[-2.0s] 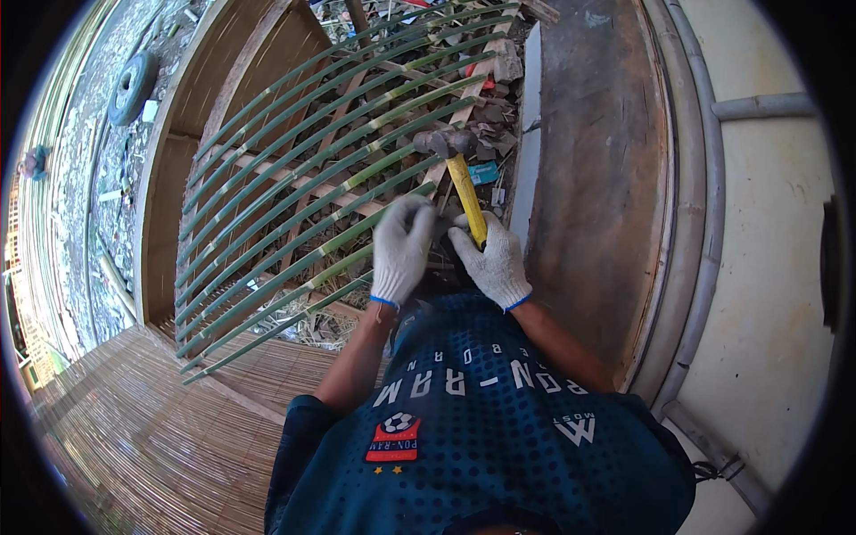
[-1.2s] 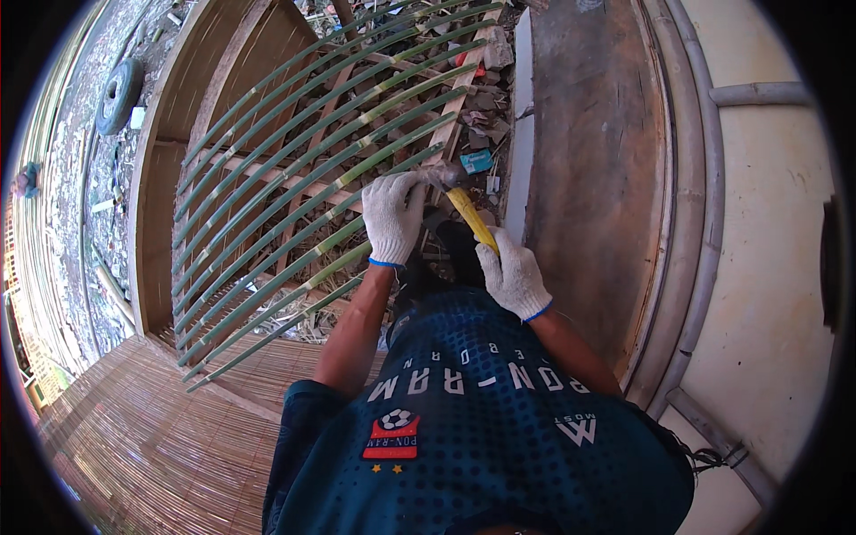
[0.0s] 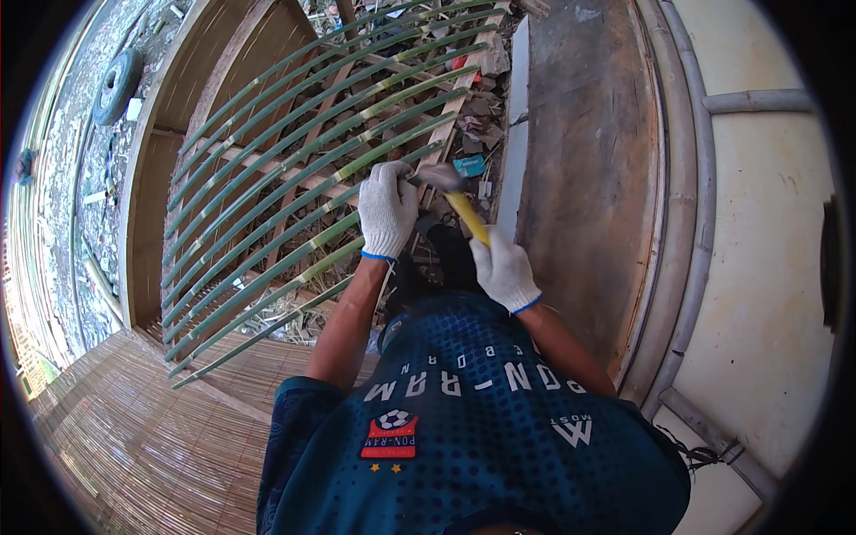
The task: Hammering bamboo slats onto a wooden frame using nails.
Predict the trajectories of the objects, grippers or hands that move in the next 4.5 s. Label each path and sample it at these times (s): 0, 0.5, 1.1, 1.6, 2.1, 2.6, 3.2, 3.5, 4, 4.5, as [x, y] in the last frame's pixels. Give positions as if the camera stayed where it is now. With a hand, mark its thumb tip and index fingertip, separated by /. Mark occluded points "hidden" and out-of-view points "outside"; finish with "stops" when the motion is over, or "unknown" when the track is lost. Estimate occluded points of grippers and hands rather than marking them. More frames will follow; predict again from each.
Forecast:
yellow-handled hammer: [464, 210] [475, 206] [501, 218] [494, 222] [483, 230] [458, 244] [456, 246] [475, 227] [479, 226] [450, 226]
left hand: [402, 183]/[404, 170] [398, 180]/[400, 168] [423, 534]/[482, 517] outside [383, 226]/[382, 218] [402, 219]/[398, 213] [403, 220]/[400, 214] [397, 226]/[391, 217] stops
right hand: [475, 241]/[482, 234] [481, 241]/[484, 236] [500, 252]/[501, 257] [495, 257]/[497, 261] [487, 263]/[491, 259] [469, 274]/[475, 265] [463, 276]/[470, 266] [478, 264]/[484, 261] [486, 261]/[493, 265] [465, 263]/[471, 255]

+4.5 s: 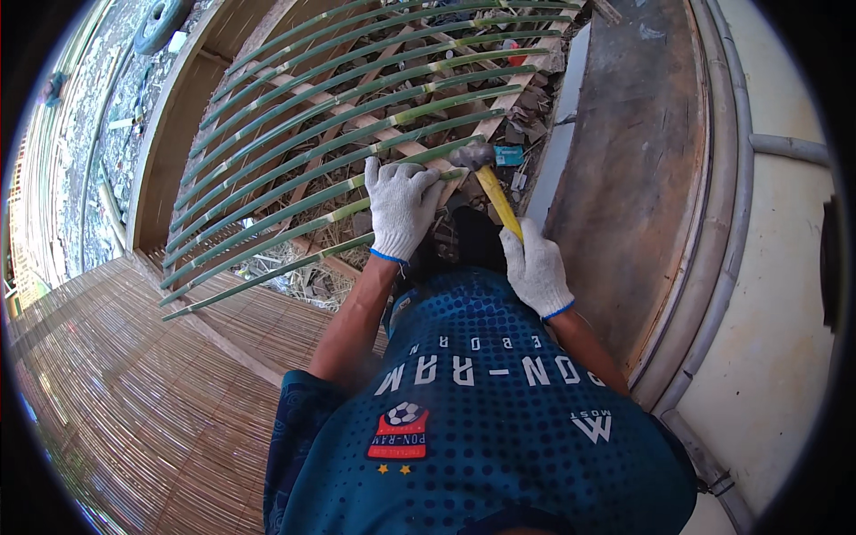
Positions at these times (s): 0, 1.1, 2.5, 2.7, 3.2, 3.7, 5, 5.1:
yellow-handled hammer: [496, 195] [533, 170] [588, 263] [572, 264] [571, 268] [562, 265] [556, 209] [547, 195]
left hand: [437, 182]/[435, 176] [438, 185]/[431, 166] [388, 346]/[384, 342] [381, 338]/[377, 334] [385, 343]/[381, 340] [376, 337]/[371, 335] [391, 337]/[384, 326] [399, 287]/[388, 274]
right hand: [504, 235]/[511, 229] [535, 208]/[533, 207] [574, 264]/[571, 276] [565, 270]/[562, 282] [560, 267]/[557, 278] [556, 270]/[555, 282] [547, 237]/[545, 234] [547, 228]/[547, 223]

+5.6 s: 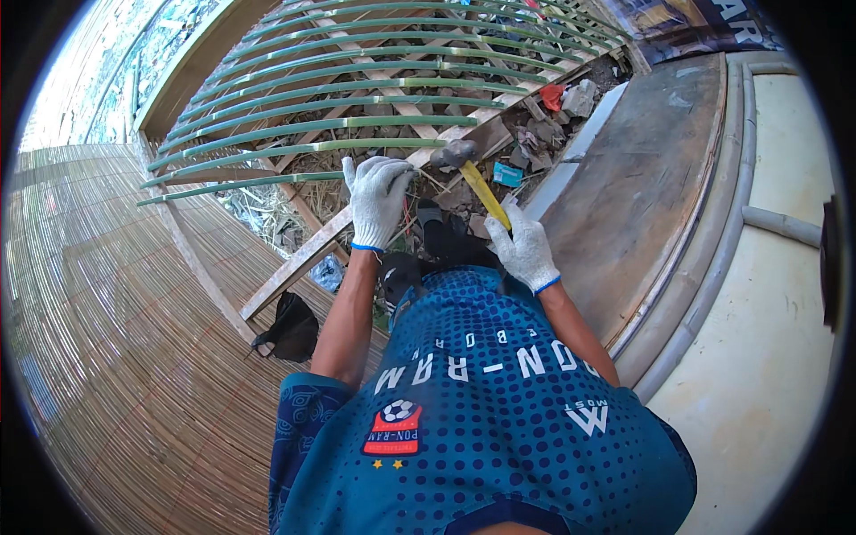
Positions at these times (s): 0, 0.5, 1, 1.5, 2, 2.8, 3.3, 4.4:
yellow-handled hammer: [483, 191] [464, 194] [462, 197] [501, 181] [513, 191] [503, 194] [501, 197] [460, 182]
left hand: [408, 175]/[407, 170] [409, 181]/[408, 173] [409, 180]/[409, 172] [386, 179]/[390, 168] [388, 169]/[389, 166] [392, 164]/[390, 165] stops
right hand: [492, 219]/[497, 212] [480, 221]/[484, 206] [477, 219]/[483, 208] [511, 209]/[515, 203] [518, 217]/[524, 217] [512, 220]/[517, 216] [509, 223]/[515, 220] [480, 207]/[483, 197]

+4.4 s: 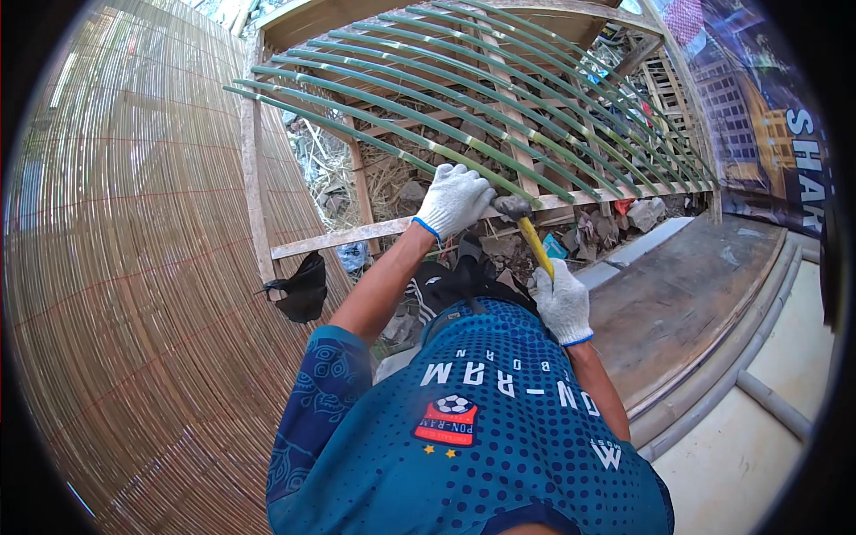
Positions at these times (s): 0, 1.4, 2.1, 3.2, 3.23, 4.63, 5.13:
yellow-handled hammer: [534, 241] [546, 253] [684, 432] [612, 497] [602, 501] outside [229, 531]
left hand: [487, 196]/[484, 195] [483, 188]/[476, 190] [383, 229]/[379, 218] [364, 305]/[358, 299] [360, 309]/[355, 303] [314, 332]/[315, 331] [319, 332]/[323, 333]
right hand: [539, 271]/[546, 264] [540, 270]/[550, 269] [728, 462]/[725, 470] unknown

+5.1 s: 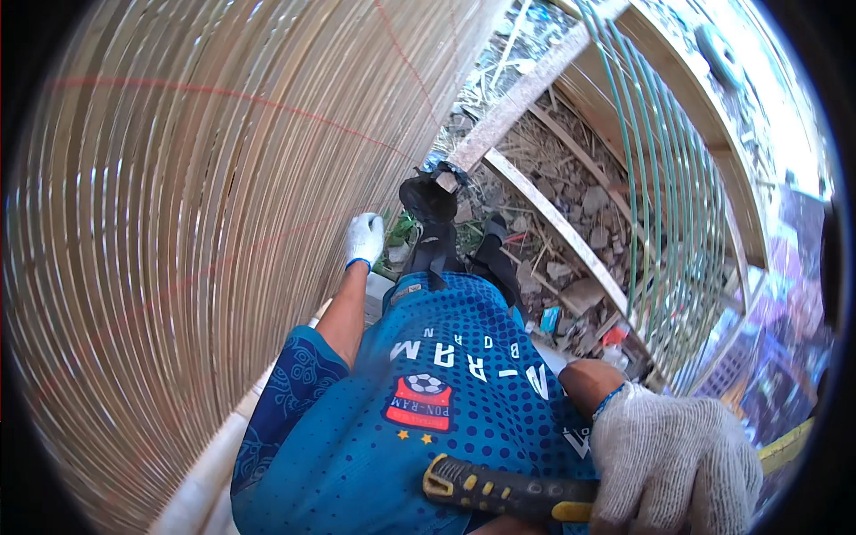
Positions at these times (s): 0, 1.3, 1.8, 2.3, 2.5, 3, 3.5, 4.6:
yellow-handled hammer: [615, 506] [675, 303] [519, 273] [527, 209] [517, 205] [531, 221] [515, 206] [635, 223]
left hand: [379, 216]/[374, 217] [430, 225]/[428, 222] [433, 196]/[427, 193] [434, 163]/[435, 158] [437, 151]/[434, 149] [438, 147]/[436, 146] [443, 152]/[438, 147] [573, 136]/[571, 127]

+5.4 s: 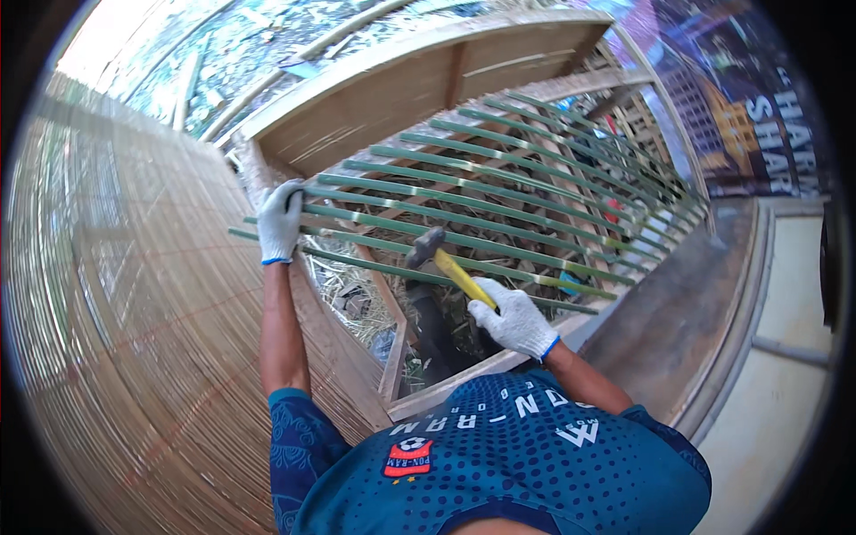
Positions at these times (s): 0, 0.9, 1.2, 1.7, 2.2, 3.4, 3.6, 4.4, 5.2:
yellow-handled hammer: [461, 278] [437, 254] [382, 202] [321, 191] [318, 182] [369, 169] [389, 160] [330, 178] [521, 298]
left hand: [298, 192]/[298, 185] [293, 196]/[291, 192] [298, 194]/[295, 190] [302, 193]/[298, 189] [303, 194]/[300, 190] [321, 202]/[313, 192] [371, 207]/[367, 193] [370, 216]/[362, 195] [404, 269]/[390, 255]
right hand: [473, 305]/[473, 278] [452, 282]/[452, 253] [404, 226]/[397, 190] [351, 217]/[333, 177] [346, 212]/[330, 172] [389, 201]/[384, 158] [406, 189]/[404, 149] [362, 200]/[338, 166] [524, 330]/[526, 315]

